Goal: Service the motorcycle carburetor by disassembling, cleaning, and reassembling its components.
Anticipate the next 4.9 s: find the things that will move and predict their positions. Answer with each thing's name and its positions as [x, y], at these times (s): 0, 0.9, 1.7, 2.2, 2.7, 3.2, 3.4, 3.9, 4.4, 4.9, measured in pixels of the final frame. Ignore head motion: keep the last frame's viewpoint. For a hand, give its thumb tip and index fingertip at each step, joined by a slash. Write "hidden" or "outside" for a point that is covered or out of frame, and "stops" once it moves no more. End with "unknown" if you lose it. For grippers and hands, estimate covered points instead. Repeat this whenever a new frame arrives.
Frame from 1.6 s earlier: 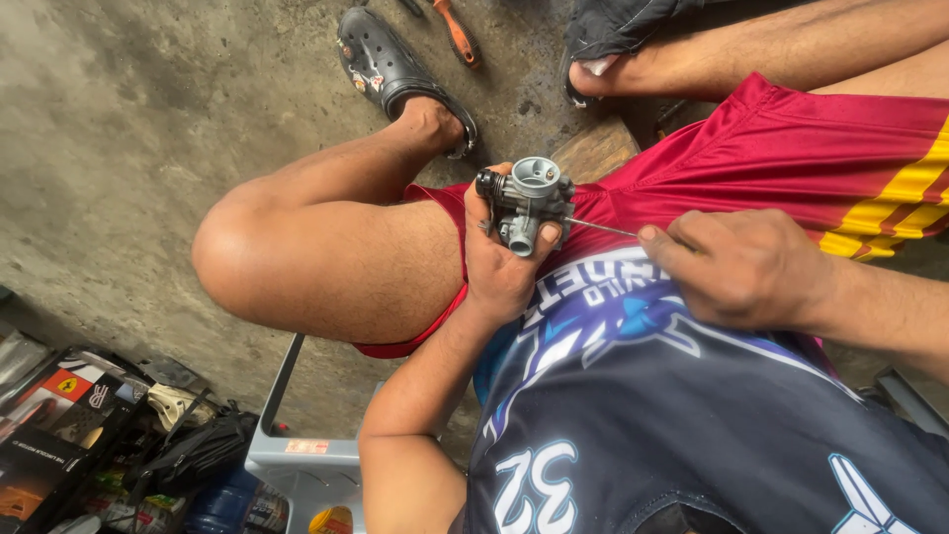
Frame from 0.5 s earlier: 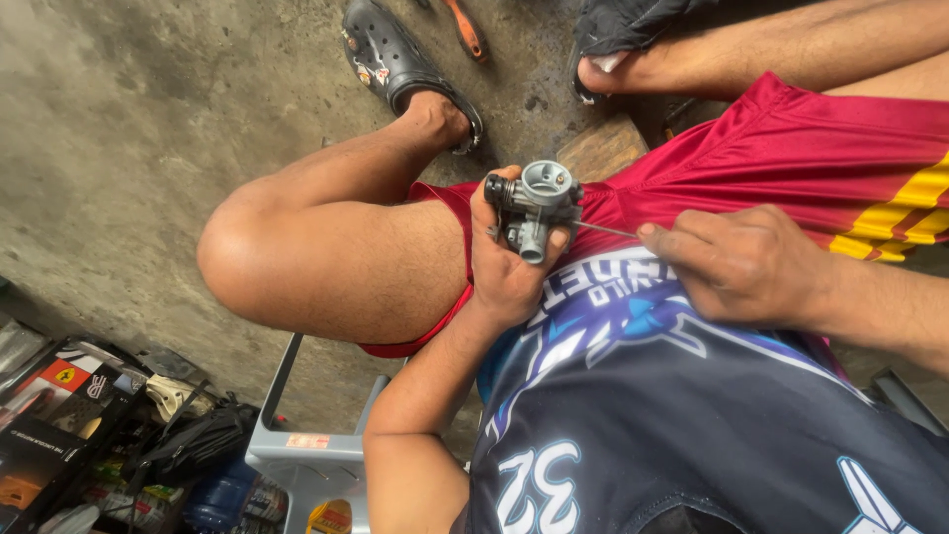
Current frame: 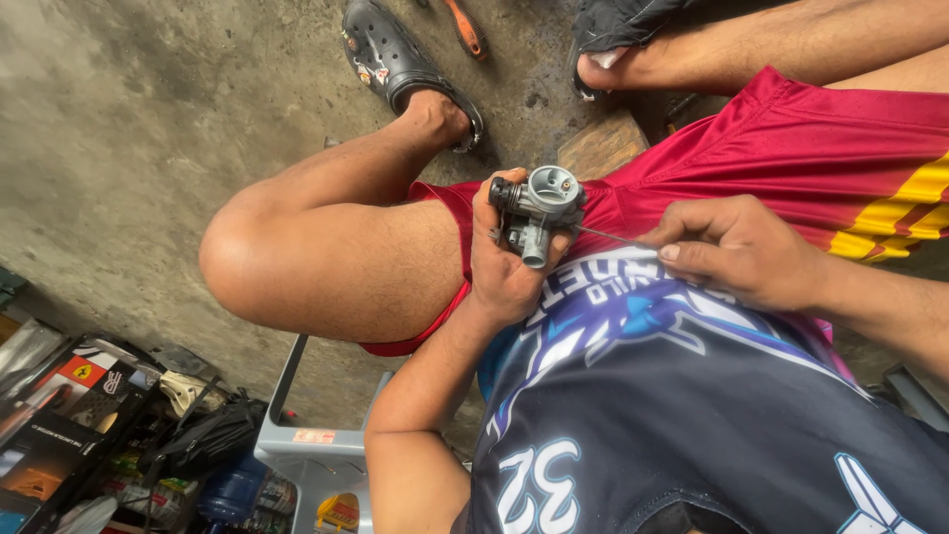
grey metal carburetor body: [540, 214] [537, 213] [527, 188] [529, 191] [498, 213] [449, 197] [502, 177] [560, 185] [578, 162] [580, 176]
small yellow-handled screwdriver: [641, 245] [653, 249] [653, 197] [618, 198] [658, 89] [541, 18] [522, 58] stops
left hand: [561, 237]/[515, 176] [561, 236]/[514, 177] [531, 212]/[523, 156] [534, 209]/[523, 158] [533, 238]/[475, 157] [451, 237]/[418, 138] [496, 220]/[469, 110] [512, 143]/[576, 129] [535, 165]/[548, 136] [554, 181]/[553, 153]
right hand: [660, 256]/[642, 254] [657, 252]/[642, 247] [677, 236]/[659, 197] [664, 212]/[627, 206] [694, 105]/[687, 70] [557, 35]/[553, 24] [590, 114]/[568, 57] [594, 260]/[594, 123] [592, 241]/[599, 95] [605, 212]/[609, 108]

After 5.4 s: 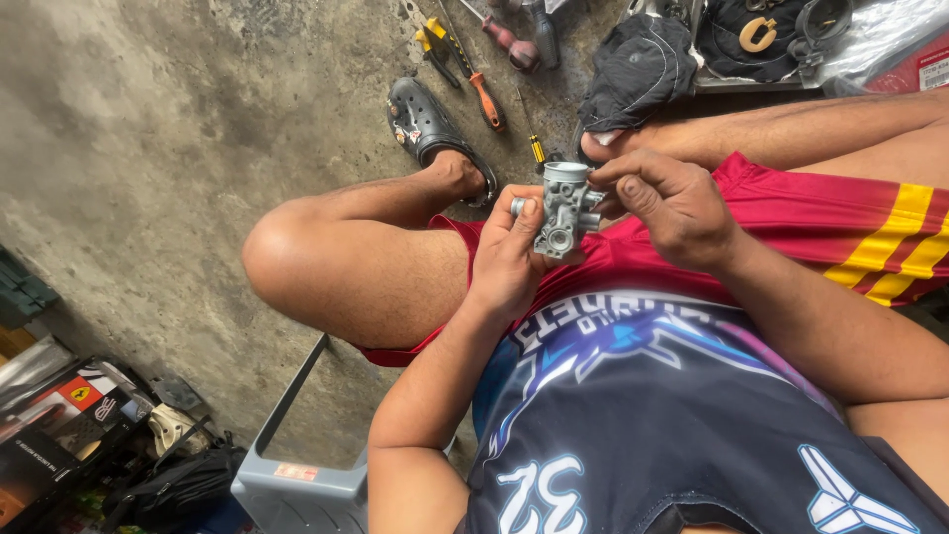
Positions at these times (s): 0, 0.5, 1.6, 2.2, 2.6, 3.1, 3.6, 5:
grey metal carburetor body: [564, 211] [561, 225] [618, 322] [739, 402] [749, 417] [678, 377] [584, 238] [566, 240]
left hand: [533, 198]/[547, 196] [540, 205]/[568, 214] [587, 305]/[601, 282] [637, 431]/[669, 360] [647, 444]/[673, 378] [626, 358]/[657, 305] [558, 218]/[570, 208] [543, 211]/[586, 207]
right hand: [615, 176]/[589, 175] [617, 208]/[597, 207] [678, 358]/[676, 309] [793, 415]/[756, 389] [814, 450]/[765, 413] [754, 423]/[713, 367] [627, 199]/[625, 234] [635, 230]/[613, 214]

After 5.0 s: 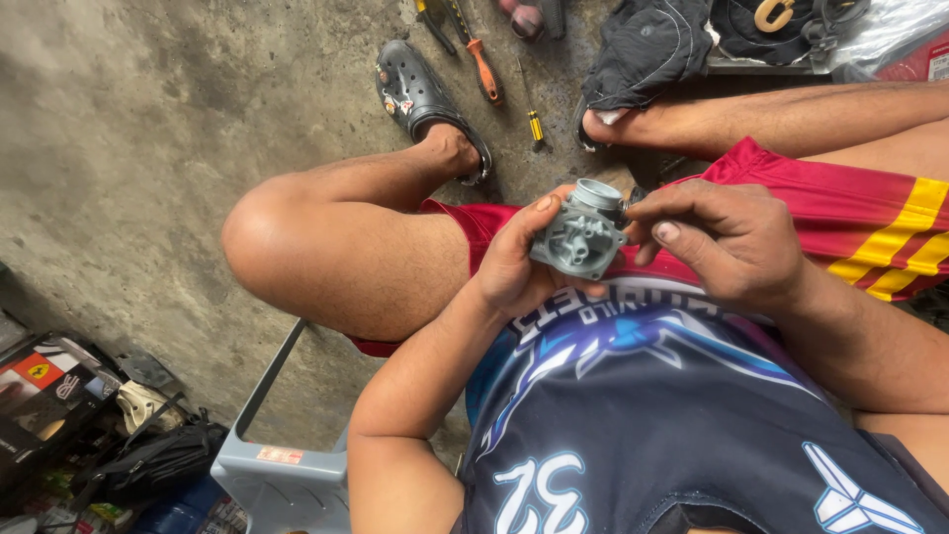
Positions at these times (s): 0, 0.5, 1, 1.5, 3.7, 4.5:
grey metal carburetor body: [581, 233] [579, 226] [574, 214] [580, 197] [522, 207] [526, 177]
left hand: [559, 201]/[602, 198] [556, 199]/[590, 188] [545, 195]/[583, 176] [549, 186]/[573, 156] [486, 207]/[553, 177] [485, 177]/[537, 150]
right hand: [657, 226]/[634, 208] [647, 227]/[671, 228] [655, 227]/[668, 229] [617, 245]/[612, 214] outside outside

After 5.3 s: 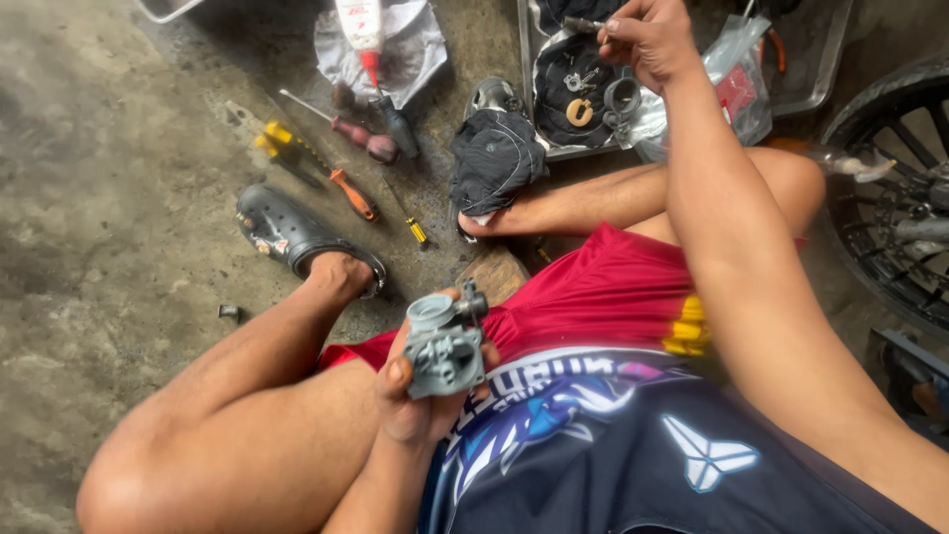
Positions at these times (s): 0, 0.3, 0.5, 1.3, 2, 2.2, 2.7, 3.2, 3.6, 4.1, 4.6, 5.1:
grey metal carburetor body: [445, 346] [479, 325] [498, 346] [490, 344] [493, 335] [492, 336] [496, 337] [495, 347] [455, 328] [356, 340] [361, 347] [371, 347]
small yellow-handled screwdriver: [412, 224] [412, 224] [412, 224] [412, 224] [412, 224] [412, 224] [412, 224] [412, 224] [412, 224] [412, 224] [412, 224] [440, 217]
small brass carburetor jet: [581, 25] [560, 189] [533, 393] [507, 383] [520, 366] [524, 362] hidden hidden hidden hidden hidden hidden
left hand: [406, 363]/[453, 294] [443, 331]/[479, 274] [468, 351]/[497, 306] [479, 353]/[485, 302] [502, 346]/[482, 294] [509, 351]/[483, 296] [524, 360]/[481, 294] [536, 392]/[480, 309] [475, 357]/[432, 321] [332, 363]/[355, 324] [339, 376]/[361, 327] [374, 378]/[360, 339]
right hand: [601, 24]/[609, 27] [603, 267]/[604, 270] [546, 396]/[549, 392] [513, 379]/[510, 384] [516, 382]/[531, 358] [521, 364]/[539, 356] [534, 353]/[539, 342] [553, 341]/[561, 343] [497, 319]/[502, 322] [301, 182]/[299, 130] [377, 165]/[380, 146] [434, 217]/[450, 208]

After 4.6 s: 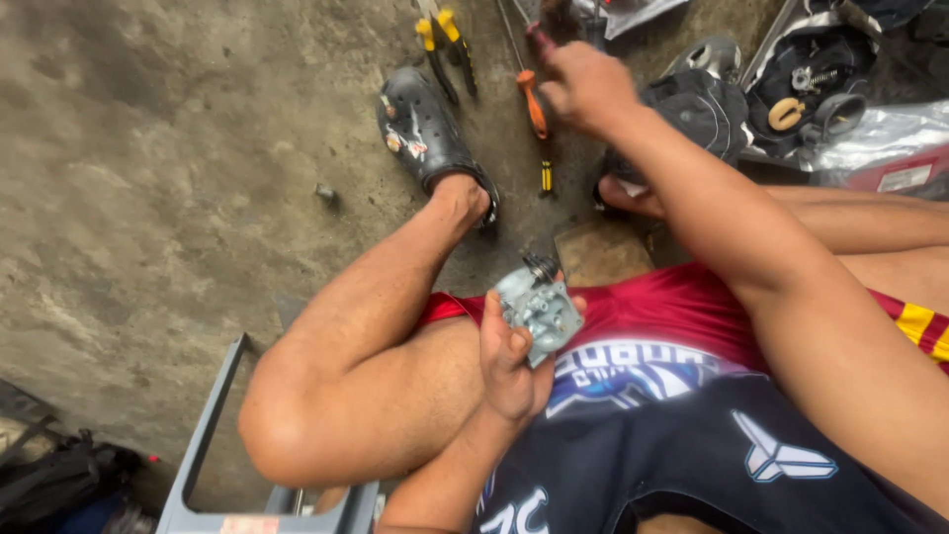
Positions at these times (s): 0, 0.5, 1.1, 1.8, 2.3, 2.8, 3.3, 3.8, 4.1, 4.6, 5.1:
grey metal carburetor body: [537, 309] [563, 319] [665, 366] [681, 399] [683, 403] [682, 404] [680, 419] [663, 389] [649, 368] [654, 373] [655, 373]
small yellow-handled screwdriver: [546, 169] [573, 168] [774, 430] [753, 450] [731, 430] [722, 421] [734, 439] [723, 406] [726, 397] [726, 403] [738, 400]
left hand: [523, 337]/[525, 281] [575, 358]/[538, 300] [678, 399]/[632, 354] [704, 448]/[644, 383] [708, 452]/[651, 391] [703, 444]/[656, 396] [695, 457]/[659, 408] [691, 434]/[636, 378] [675, 406]/[615, 362] [680, 409]/[626, 363] [682, 413]/[626, 364]
right hand: [543, 89]/[552, 68] [560, 163]/[579, 159] [780, 414]/[763, 403] [766, 443]/[741, 431] [747, 437]/[717, 408] [735, 431]/[692, 397] [739, 438]/[685, 411] [720, 420]/[707, 377] [740, 396]/[710, 351] [720, 402]/[682, 378] [755, 392]/[741, 379]

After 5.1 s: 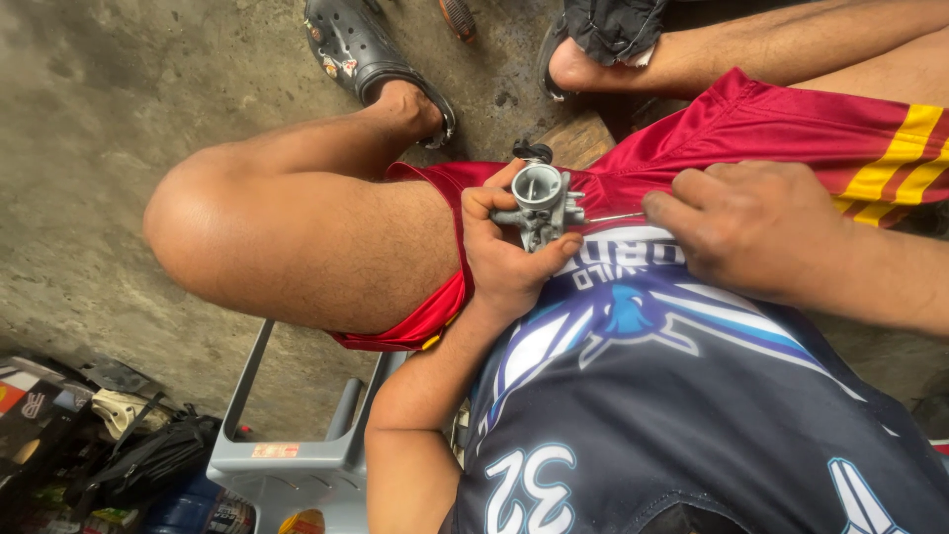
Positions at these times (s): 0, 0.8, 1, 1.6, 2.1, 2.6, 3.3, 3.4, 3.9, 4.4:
grey metal carburetor body: [541, 203] [542, 204] [535, 197] [529, 191] [539, 194] [526, 189] [532, 191] [531, 189] [538, 191] [505, 187]
small yellow-handled screwdriver: [638, 215] [638, 221] [628, 208] [616, 206] [627, 208] [612, 201] [617, 204] [614, 199] [610, 207] [636, 51]
left hand: [575, 242]/[513, 201] [576, 238]/[513, 201] [569, 231]/[508, 198] [562, 219]/[502, 194] [572, 225]/[510, 195] [558, 218]/[498, 194] [565, 222]/[504, 194] [565, 219]/[504, 193] [572, 221]/[507, 192] [496, 197]/[488, 178]
right hand: [689, 223]/[668, 209] [647, 232]/[653, 226] [678, 204]/[662, 203] [663, 225]/[651, 208] [662, 215]/[657, 209] [664, 212]/[654, 211] [663, 202]/[656, 210] [660, 184]/[644, 184] [655, 222]/[644, 204] [666, 53]/[668, 53]

